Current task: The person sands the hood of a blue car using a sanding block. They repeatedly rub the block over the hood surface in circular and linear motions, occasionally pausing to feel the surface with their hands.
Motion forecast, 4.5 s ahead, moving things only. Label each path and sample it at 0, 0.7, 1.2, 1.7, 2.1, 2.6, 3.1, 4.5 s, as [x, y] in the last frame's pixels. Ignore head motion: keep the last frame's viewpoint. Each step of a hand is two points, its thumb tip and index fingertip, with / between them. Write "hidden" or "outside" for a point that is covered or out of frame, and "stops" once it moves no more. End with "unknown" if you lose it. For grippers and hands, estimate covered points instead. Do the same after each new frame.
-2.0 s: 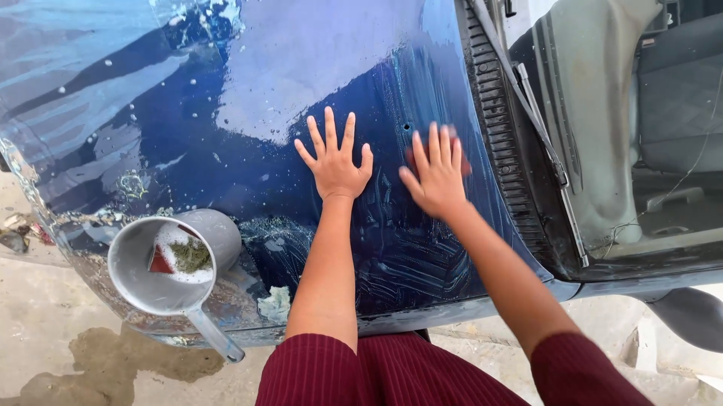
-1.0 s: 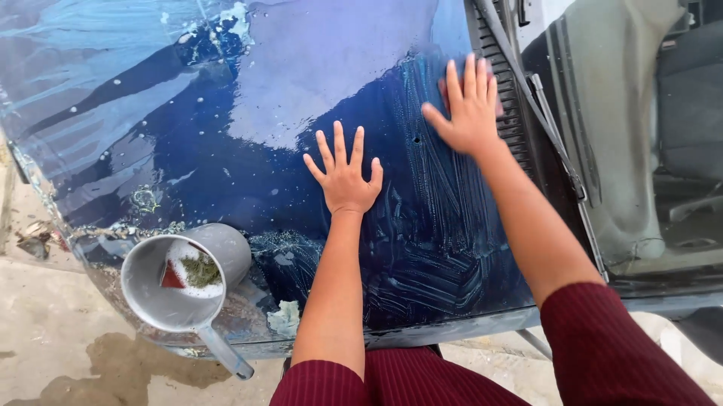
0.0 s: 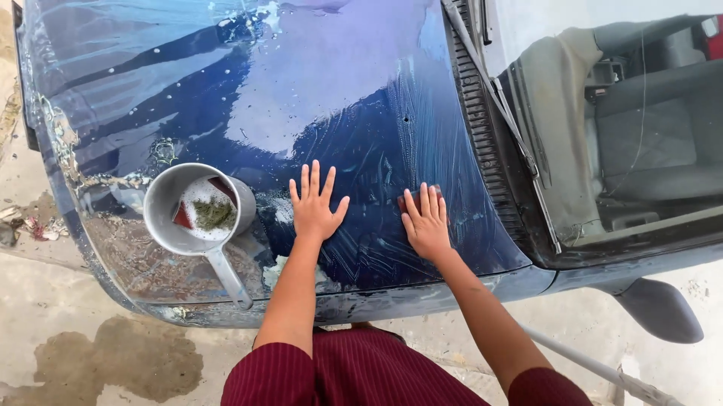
reddish-brown sandpaper pad: [421, 206] [397, 122] [394, 173] [388, 162] [391, 238] [359, 111] [359, 169] [324, 122]
left hand: [347, 197]/[333, 167] [349, 197]/[335, 166] [350, 199]/[336, 167] [348, 199]/[336, 170] [327, 233]/[316, 206] [329, 232]/[317, 204] [325, 233]/[314, 205] [315, 228]/[296, 203]
right hand: [403, 216]/[405, 192] [378, 130]/[384, 105] [375, 181]/[380, 157] [368, 171]/[370, 145] [371, 247]/[369, 223] [338, 120]/[342, 96] [339, 179]/[340, 154] [302, 137]/[302, 111]

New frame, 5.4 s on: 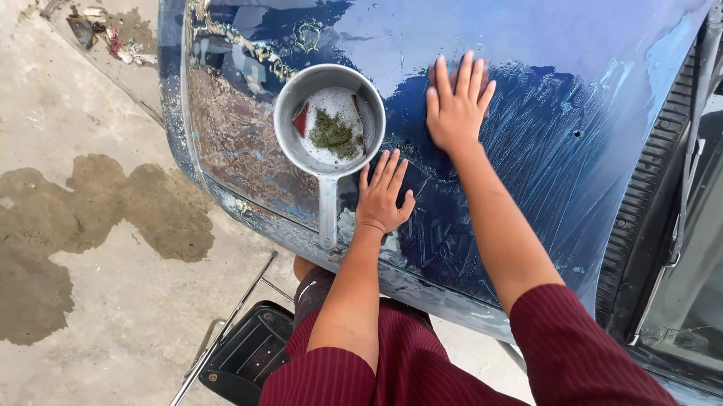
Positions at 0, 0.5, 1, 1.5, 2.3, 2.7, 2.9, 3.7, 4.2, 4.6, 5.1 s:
reddish-brown sandpaper pad: [458, 86] [462, 118] [475, 149] [481, 173] [526, 136] [466, 200] [472, 170] [440, 215] [441, 215] [438, 245] [451, 238]
right hand: [427, 94]/[436, 63] [434, 121]/[446, 91] [448, 150]/[461, 124] [455, 172]/[468, 147] [494, 135]/[514, 110] [438, 200]/[448, 175] [441, 175]/[455, 149] [414, 212]/[432, 190] [417, 210]/[437, 191] [415, 236]/[435, 217] [428, 228]/[449, 210]

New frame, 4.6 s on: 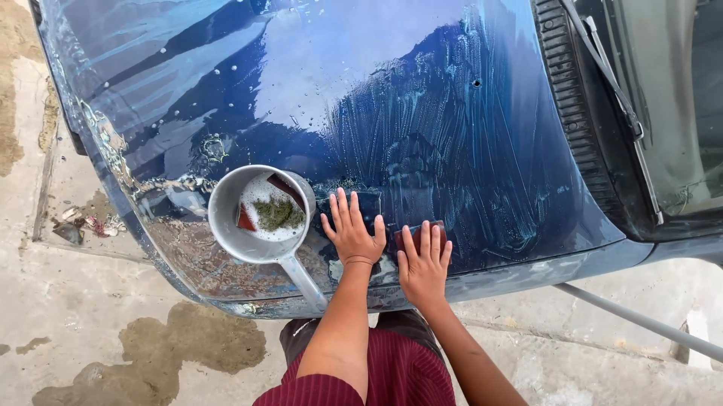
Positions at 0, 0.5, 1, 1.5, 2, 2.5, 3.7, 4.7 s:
reddish-brown sandpaper pad: [423, 244] [430, 230] [468, 203] [399, 204] [458, 207] [561, 208] [545, 210] [562, 198]
left hand: [377, 214]/[353, 190] [380, 213]/[353, 190] [376, 214]/[352, 192] [362, 214]/[351, 193] [369, 213]/[353, 192] stops
right hand: [399, 247]/[405, 222] [406, 234]/[414, 208] [446, 203]/[455, 177] [376, 213]/[379, 187] [434, 205]/[449, 179] [532, 211]/[543, 186] [513, 222]/[522, 188] [543, 201]/[579, 159]

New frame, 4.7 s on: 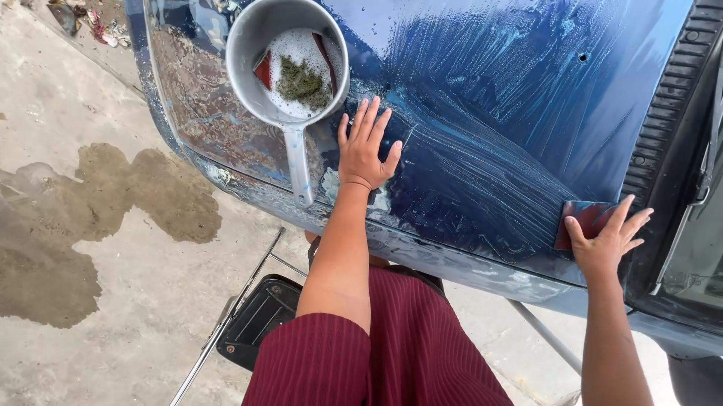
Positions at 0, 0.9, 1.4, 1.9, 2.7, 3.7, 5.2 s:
reddish-brown sandpaper pad: [585, 226] [557, 185] [432, 106] [583, 199] [463, 140] [478, 156] [535, 185]
right hand: [566, 220]/[626, 196] [530, 179]/[582, 142] [407, 110]/[432, 60] [553, 195]/[602, 159] [439, 136]/[454, 98] [456, 142]/[458, 112] [515, 174]/[522, 144]

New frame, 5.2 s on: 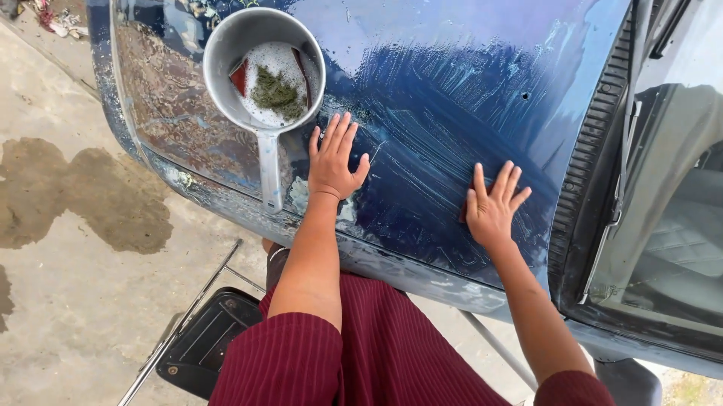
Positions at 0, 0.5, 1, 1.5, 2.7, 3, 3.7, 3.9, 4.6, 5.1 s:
reddish-brown sandpaper pad: [486, 203] [404, 133] [510, 224] [431, 160] [432, 155] [404, 121] [471, 193] [423, 148] [484, 219] [382, 115]
right hand: [470, 193]/[476, 166] [379, 127]/[373, 98] [498, 216]/[507, 190] [408, 148]/[404, 119] [408, 146]/[405, 118] [376, 120]/[372, 92] [454, 175]/[456, 149] [397, 138]/[394, 110] [474, 206]/[481, 181] [359, 104]/[358, 80]

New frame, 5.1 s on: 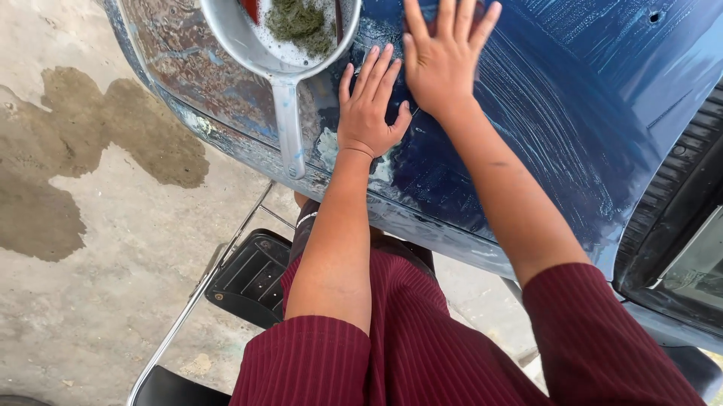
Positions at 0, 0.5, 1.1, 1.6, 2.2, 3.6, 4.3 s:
reddish-brown sandpaper pad: [442, 47] [516, 243] [512, 32] [464, 162] [445, 172] [520, 128] [523, 226]
left hand: [406, 99]/[400, 58] [405, 102]/[401, 61] [405, 101]/[400, 62] [403, 100]/[397, 58] [403, 99]/[398, 57] [474, 166]/[478, 118] [469, 203]/[480, 112]
right hand: [411, 32]/outside [501, 218]/[519, 191] outside [440, 140]/[450, 105] [419, 153]/[427, 117] [492, 113]/[516, 74] [500, 205]/[528, 178]

